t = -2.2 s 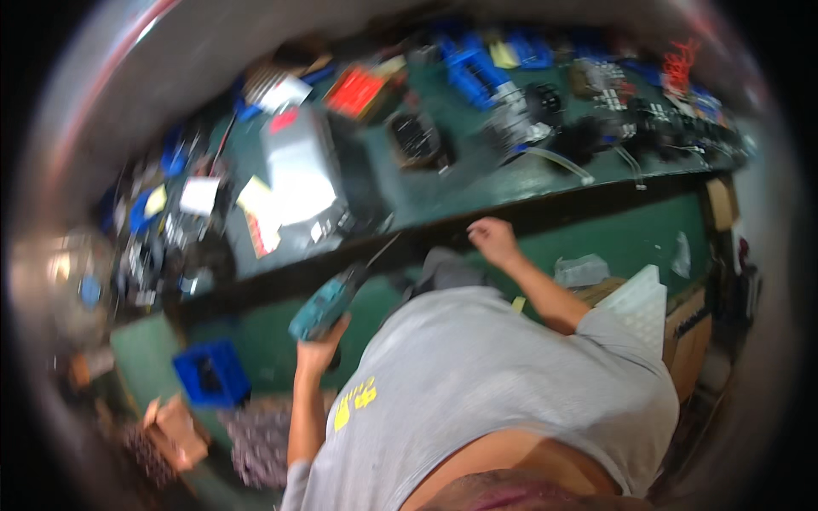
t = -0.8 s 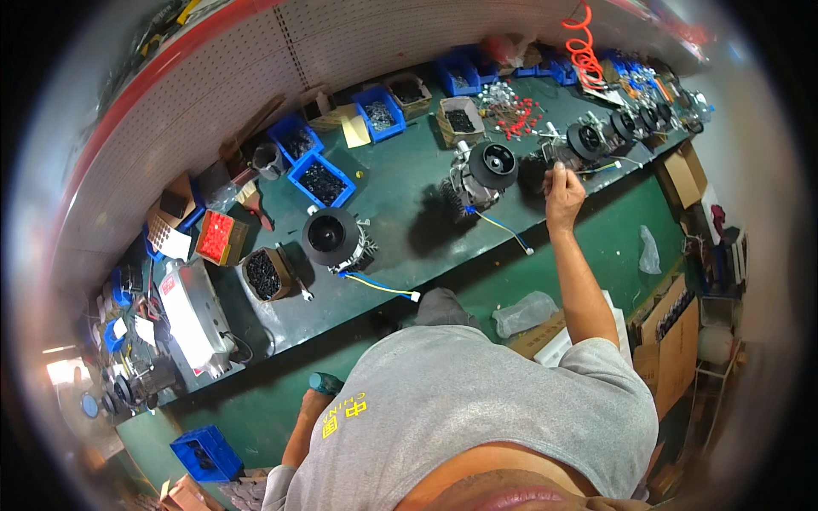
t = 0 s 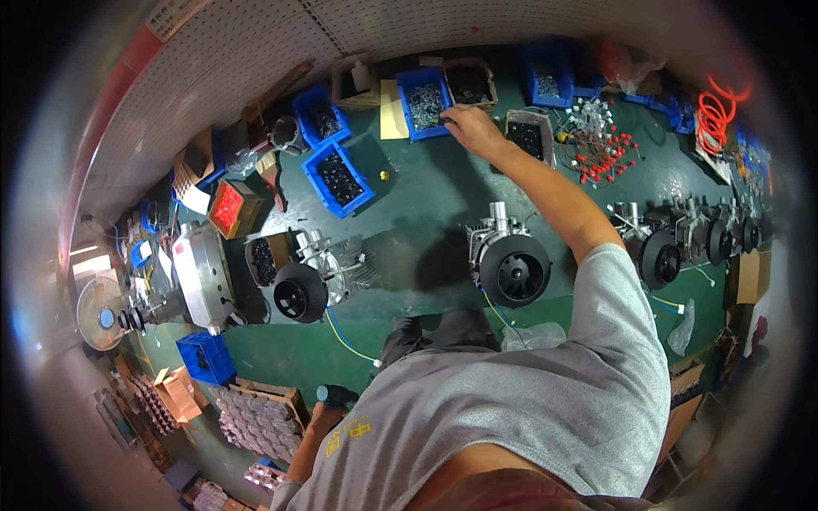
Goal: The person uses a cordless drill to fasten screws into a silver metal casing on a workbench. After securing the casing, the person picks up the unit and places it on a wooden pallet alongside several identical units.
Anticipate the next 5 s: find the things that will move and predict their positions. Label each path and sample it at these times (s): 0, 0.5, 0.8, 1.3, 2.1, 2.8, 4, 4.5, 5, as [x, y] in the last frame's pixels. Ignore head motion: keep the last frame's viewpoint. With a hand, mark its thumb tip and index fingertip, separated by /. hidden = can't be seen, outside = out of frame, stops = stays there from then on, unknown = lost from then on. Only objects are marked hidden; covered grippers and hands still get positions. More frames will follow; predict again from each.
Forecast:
teal cordless drill: [335, 397] [351, 411] [361, 411] [358, 388] [297, 443] [212, 404] [131, 260] [145, 236] [148, 237]
left hand: [346, 410]/[342, 404] [365, 423]/[360, 417] [372, 418]/[370, 408] [368, 398]/[360, 394] [311, 445]/[305, 440] [221, 406]/[221, 399] [138, 275]/[138, 262] [147, 251]/[149, 238] [149, 254]/[149, 241]
right hand: [450, 122]/[446, 115] [429, 115]/[425, 115] [431, 108]/[424, 105] [400, 99]/[399, 92] [273, 397]/[272, 390] [198, 337]/[201, 336] [198, 233]/[194, 229] [210, 230]/[204, 224] [194, 223]/[200, 224]

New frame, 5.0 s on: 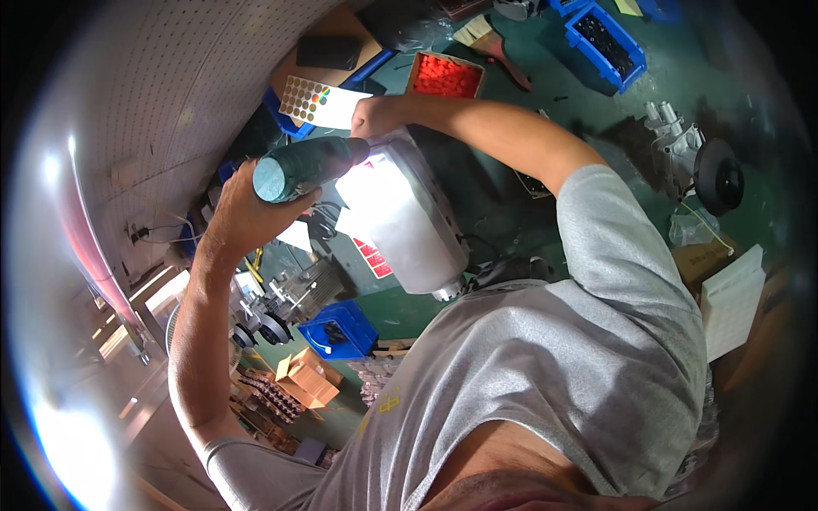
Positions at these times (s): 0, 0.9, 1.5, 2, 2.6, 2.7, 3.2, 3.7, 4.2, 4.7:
teal cordless drill: [304, 166] [307, 164] [300, 169] [303, 175] [293, 179] [290, 182] [312, 245] [359, 298] [369, 301] [375, 320]
left hand: [317, 198]/[304, 176] [324, 192]/[324, 173] [320, 197]/[317, 176] [319, 205]/[318, 182] [314, 209]/[312, 192] [313, 210]/[310, 194] [340, 263]/[337, 246] [386, 312]/[378, 296] [401, 316]/[392, 303] [402, 336]/[401, 317]
right hand: [357, 141]/[366, 141] [356, 148]/[365, 143] [356, 136]/[366, 135] [405, 135]/[392, 128] [399, 137]/[387, 133] [398, 138]/[386, 132] [447, 153]/[439, 146] [555, 95]/[554, 85] [551, 96]/[552, 90] [509, 206]/[499, 197]

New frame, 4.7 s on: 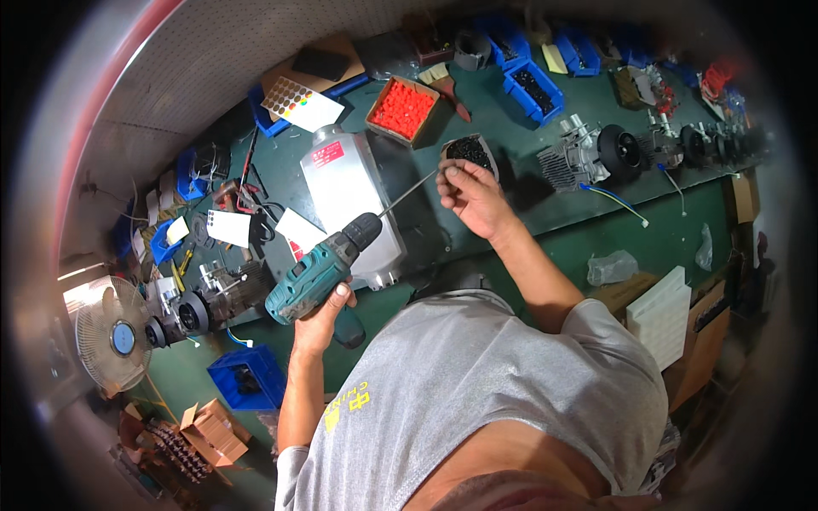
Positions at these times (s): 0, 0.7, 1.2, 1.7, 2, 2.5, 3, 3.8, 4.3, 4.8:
teal cordless drill: [320, 272] [308, 328] [298, 325] [365, 253] [429, 189] [453, 145] [436, 141] [466, 115] [435, 142] [427, 172]
left hand: [347, 287]/[345, 277] [331, 344]/[334, 331] [321, 346]/[329, 327] [394, 280]/[400, 258] [462, 219]/[463, 201] [480, 176]/[476, 164] [461, 168]/[461, 161] [492, 147]/[486, 139] [464, 165]/[460, 160] [457, 185]/[454, 183]
right hand: [453, 171]/[445, 166] [440, 230]/[437, 236] [430, 238]/[425, 238] [557, 148]/[544, 143] [615, 101]/[603, 94] [624, 93]/[613, 85] [618, 98]/[609, 90] [710, 37]/[703, 32] [566, 96]/[563, 92] [529, 103]/[525, 101]

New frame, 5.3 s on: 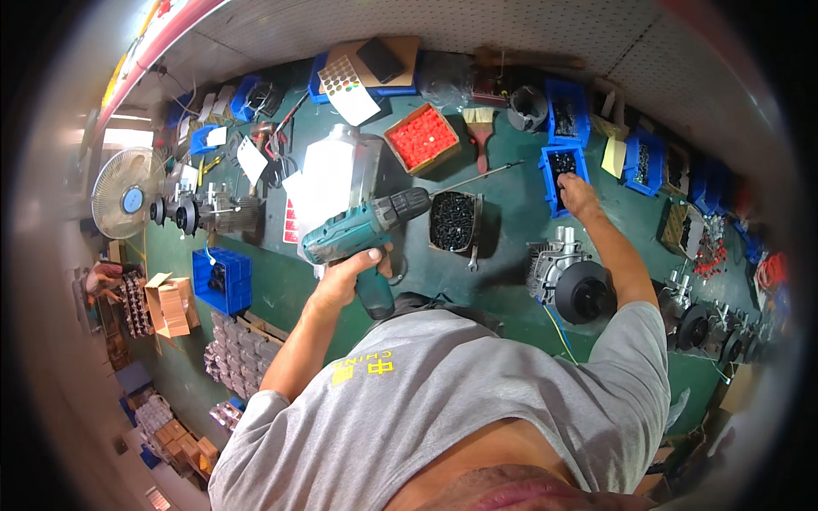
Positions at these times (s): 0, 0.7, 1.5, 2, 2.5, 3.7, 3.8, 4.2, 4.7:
teal cordless drill: [358, 230] [341, 235] [309, 240] [310, 243] [315, 242] [324, 234] stops
left hand: [378, 253]/[388, 243] [357, 259]/[371, 248] [320, 269]/[338, 253] [321, 271]/[338, 257] [329, 273]/[344, 258] [341, 265]/[353, 252] [342, 266]/[354, 251] [342, 267]/[352, 253] [341, 267]/[350, 259]
right hand: [566, 190]/[562, 184] [588, 181]/[589, 166] [509, 189]/[507, 175] [511, 192]/[514, 180] [510, 184]/[519, 177] [510, 173]/[513, 155] [518, 173]/[513, 155] [523, 175]/[515, 168] [517, 174]/[509, 168]

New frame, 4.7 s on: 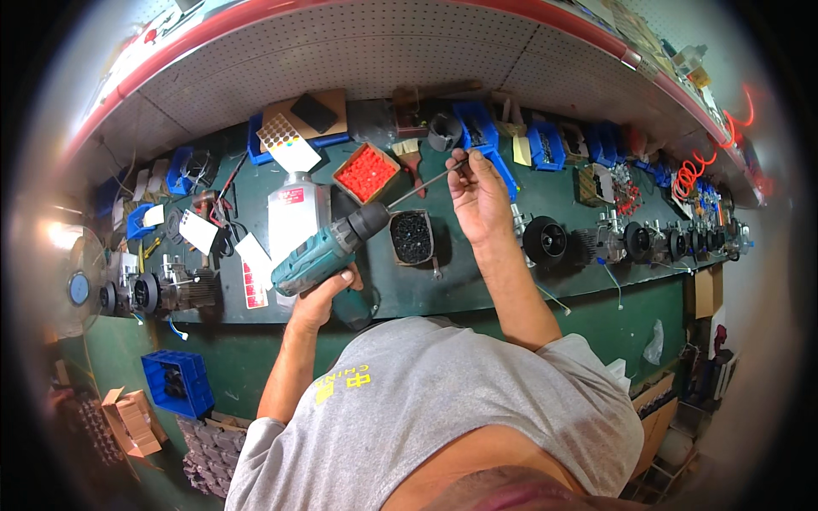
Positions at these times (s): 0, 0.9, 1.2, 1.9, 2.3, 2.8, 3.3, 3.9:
teal cordless drill: [326, 252] [325, 253] [324, 251] [322, 255] [322, 254] [319, 253] [284, 259] [260, 156]
left hand: [350, 276]/[353, 271] [349, 277]/[355, 269] [348, 275]/[353, 272] [346, 278]/[352, 273] [346, 278]/[352, 271] [343, 277]/[349, 267] [307, 280]/[309, 270] [266, 184]/[261, 186]
right hand: [478, 156]/[470, 154] [480, 151]/[465, 147] [477, 151]/[461, 146] [470, 156]/[454, 150] [468, 156]/[449, 149] [465, 153]/[442, 147] [416, 168]/[409, 162] [330, 185]/[320, 178]

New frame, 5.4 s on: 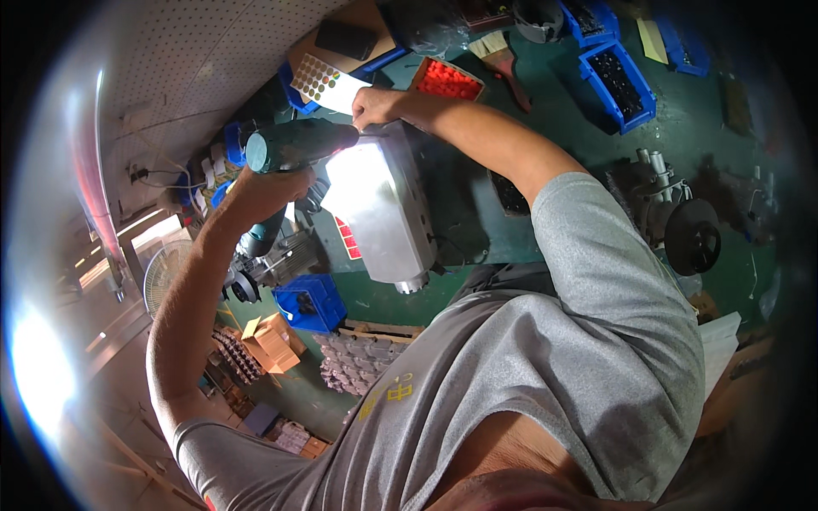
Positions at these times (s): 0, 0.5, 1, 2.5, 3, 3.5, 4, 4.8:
teal cordless drill: [297, 144] [295, 149] [298, 241] [356, 251] stops
left hand: [311, 173]/[307, 175] [318, 177]/[318, 180] [319, 262]/[305, 242] [396, 272]/[424, 261] [407, 267]/[431, 259] stops
right hand: [356, 131]/[358, 124] [359, 127]/[361, 120] [362, 122]/[364, 116] [354, 125]/[360, 121] [371, 131]/[364, 138] [366, 138]/[358, 149] [370, 138]/[367, 148] [374, 133]/[362, 138]

